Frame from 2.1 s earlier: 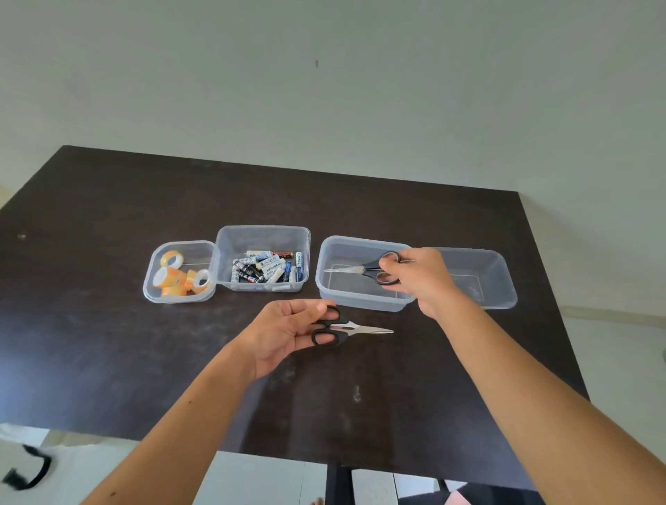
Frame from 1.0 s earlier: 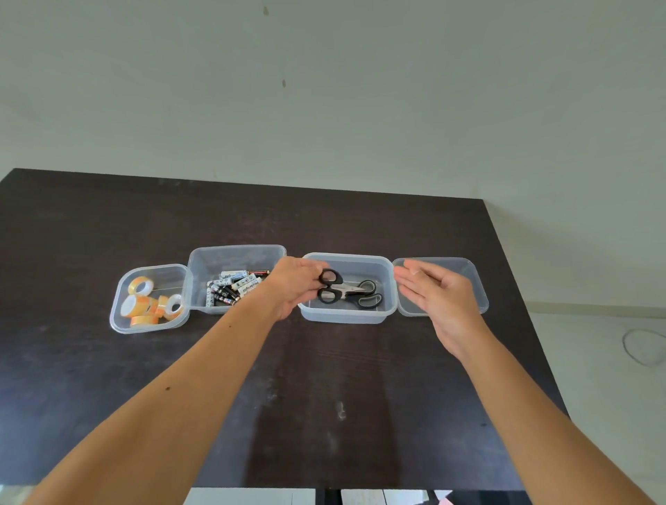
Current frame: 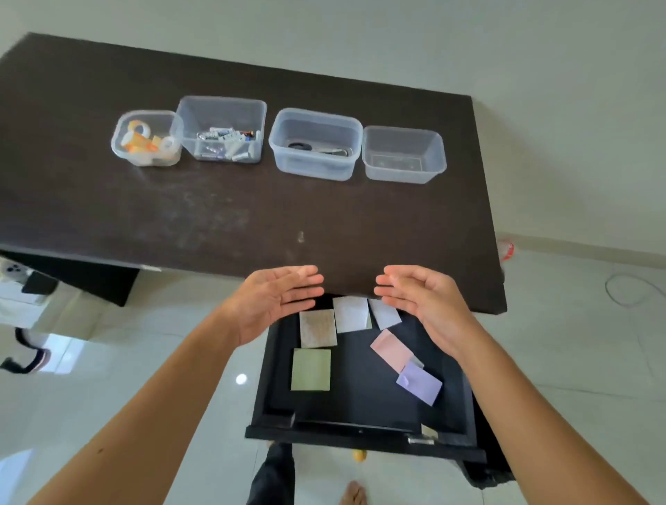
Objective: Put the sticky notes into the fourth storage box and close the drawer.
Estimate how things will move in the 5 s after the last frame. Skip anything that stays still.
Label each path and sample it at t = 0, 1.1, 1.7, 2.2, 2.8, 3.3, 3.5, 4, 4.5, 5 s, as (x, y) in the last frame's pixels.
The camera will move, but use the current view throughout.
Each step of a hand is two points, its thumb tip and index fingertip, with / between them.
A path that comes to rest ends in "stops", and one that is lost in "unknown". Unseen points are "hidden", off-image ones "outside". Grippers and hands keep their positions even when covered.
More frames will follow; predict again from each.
square sticky note pad with patterned white backing: (352, 313) (352, 313) (347, 324) (343, 326) (345, 334) (348, 333) (342, 344) (311, 357) (305, 361) (335, 355)
square sticky note pad with orange-patterned backing: (317, 328) (317, 328) (317, 328) (317, 328) (317, 328) (317, 328) (317, 328) (317, 328) (328, 326) (379, 350)
left hand: (301, 277)/(312, 275) (314, 330)/(313, 325) (315, 331)/(315, 326) (316, 333)/(318, 327) (317, 334)/(319, 328) (318, 335)/(319, 328) (324, 339)/(333, 339) (304, 356)/(314, 348) (298, 360)/(307, 351) (330, 348)/(337, 346)
right hand: (396, 280)/(387, 275) (361, 322)/(374, 339) (369, 323)/(366, 332) (356, 327)/(358, 322) (355, 328)/(354, 329) (358, 332)/(358, 326) (352, 340)/(350, 332) (325, 325)/(324, 308) (337, 324)/(339, 316) (393, 340)/(389, 330)

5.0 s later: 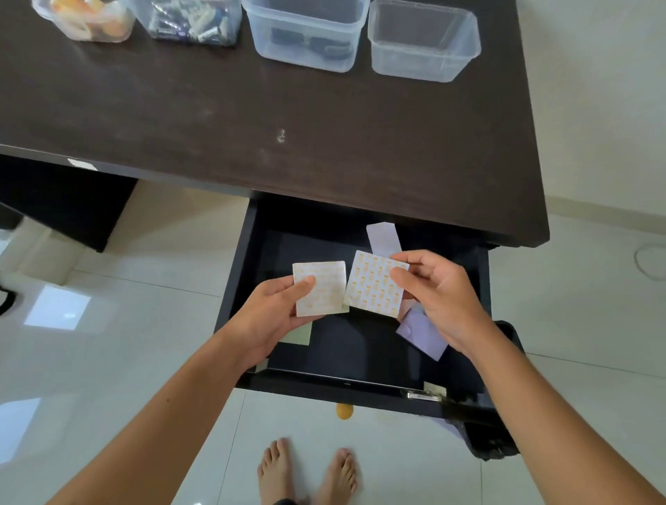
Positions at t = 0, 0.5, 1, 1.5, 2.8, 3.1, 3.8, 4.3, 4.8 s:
square sticky note pad with orange-patterned backing: (377, 283) (329, 295) (319, 285) (276, 273) (312, 291) (312, 294) hidden hidden hidden
green sticky note pad: (297, 333) (297, 333) (297, 333) (297, 333) (358, 288) (352, 290) (335, 285) (321, 283) (322, 281)
pink sticky note pad: (406, 308) (406, 308) (406, 308) (406, 308) (406, 308) (406, 308) (406, 308) (380, 299) (331, 303)
left hand: (313, 280)/(324, 282) (324, 291)/(329, 283) (312, 283)/(320, 278) (279, 268)/(292, 265) (319, 282)/(332, 278) (323, 276)/(341, 279) (322, 279)/(336, 276) (309, 276)/(322, 273) (309, 271)/(322, 266)
right hand: (394, 274)/(391, 263) (397, 280)/(398, 264) (408, 315)/(414, 289) (324, 318)/(328, 290) (383, 284)/(379, 265) (372, 279)/(370, 258) (399, 296)/(408, 273) (402, 298)/(405, 285) (389, 276)/(383, 259)

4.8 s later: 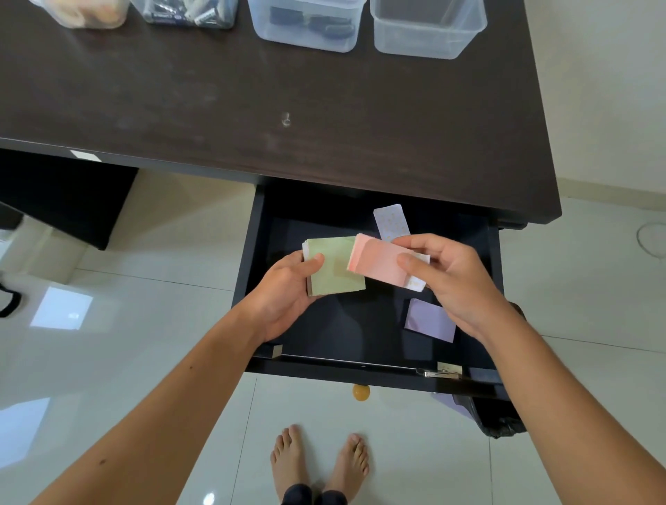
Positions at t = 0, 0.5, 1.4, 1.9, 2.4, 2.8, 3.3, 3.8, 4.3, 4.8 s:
green sticky note pad: (335, 266) (344, 285) (332, 286) (333, 289) (342, 288) (345, 292) (343, 290) (336, 288) (336, 286) (344, 275)
pink sticky note pad: (383, 261) (346, 259) (328, 260) (333, 263) (341, 275) (345, 283) (346, 282) (335, 282) (333, 280) (331, 263)
small white patterned sticky note pad: (392, 223) (392, 223) (393, 226) (387, 244) (356, 255) (356, 264) (355, 265) (349, 261) (350, 261) (339, 244)
purple sticky note pad: (431, 320) (431, 320) (431, 320) (431, 320) (431, 320) (431, 320) (431, 320) (423, 333) (403, 275) (374, 243)
left hand: (320, 257)/(332, 252) (344, 260)/(347, 253) (318, 259)/(324, 254) (319, 260)/(327, 256) (323, 256)/(340, 254) (339, 263)/(346, 259) (337, 266)/(344, 259) (330, 263)/(337, 257) (332, 262)/(338, 256) (335, 247)/(343, 242)
right hand: (401, 258)/(395, 241) (367, 256)/(371, 242) (387, 244)/(406, 229) (407, 244)/(401, 228) (375, 251)/(365, 238) (375, 254)/(365, 244) (404, 257)/(396, 249) (409, 336)/(415, 311) (411, 268)/(394, 249) (379, 232)/(376, 220)

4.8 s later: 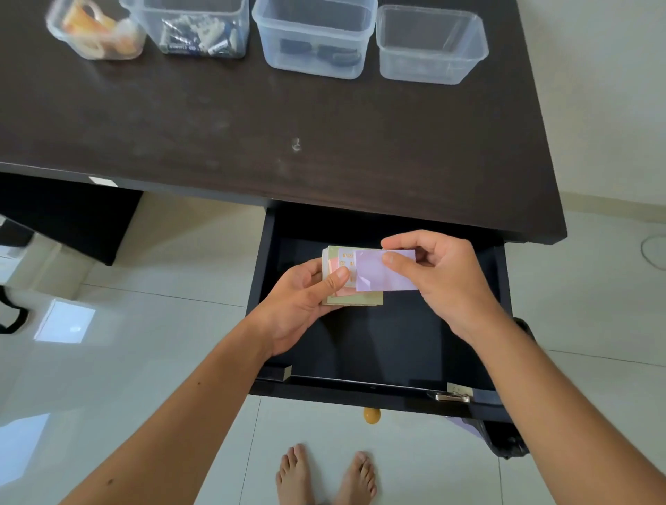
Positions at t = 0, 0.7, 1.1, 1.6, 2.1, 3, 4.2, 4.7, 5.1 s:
green sticky note pad: (354, 298) (394, 246) (416, 143) (431, 45) (432, 51) (422, 65) stops
pink sticky note pad: (343, 289) (387, 232) (414, 125) (431, 26) (433, 34) (428, 47) stops
purple sticky note pad: (385, 270) (431, 192) (456, 79) outside (452, 1) (435, 25) stops
black desk drawer: (379, 311) (379, 311) (379, 311) (379, 311) (379, 311) (379, 311) (379, 311) (374, 294) (376, 266)
left hand: (345, 270)/(351, 264) (392, 191)/(394, 198) (417, 70)/(413, 97) outside/(431, 4) (426, 8)/(434, 17) outside/(393, 8) (312, 416)/(308, 365) (304, 405)/(301, 386) (312, 328)/(308, 311)
right hand: (388, 256)/(385, 244) (445, 164)/(424, 174) (465, 52)/(440, 91) outside outside/(452, 17) outside (421, 443)/(426, 386) (430, 419)/(431, 393) (431, 343)/(432, 319)

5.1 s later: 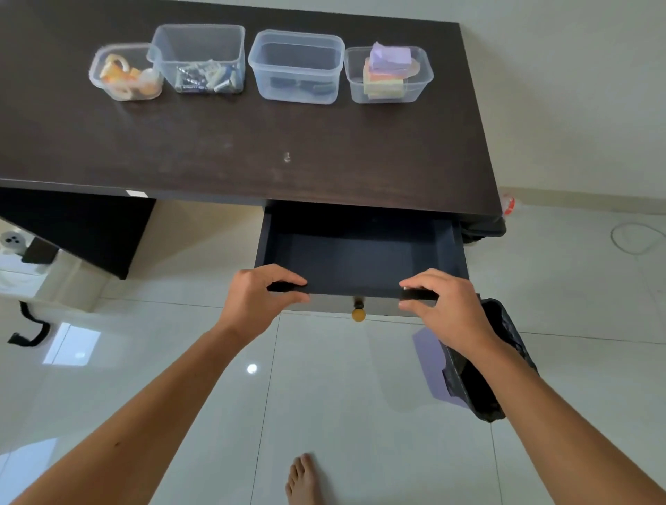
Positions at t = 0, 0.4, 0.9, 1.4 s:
black desk drawer: (361, 255) (359, 243) (360, 242) (358, 237)
left hand: (306, 296)/(303, 283) (310, 258)/(288, 201) (312, 239)/(287, 196) (317, 211)/(285, 200)
right hand: (402, 304)/(402, 285) (399, 264)/(426, 213) (399, 245)/(426, 207) (394, 220)/(426, 210)

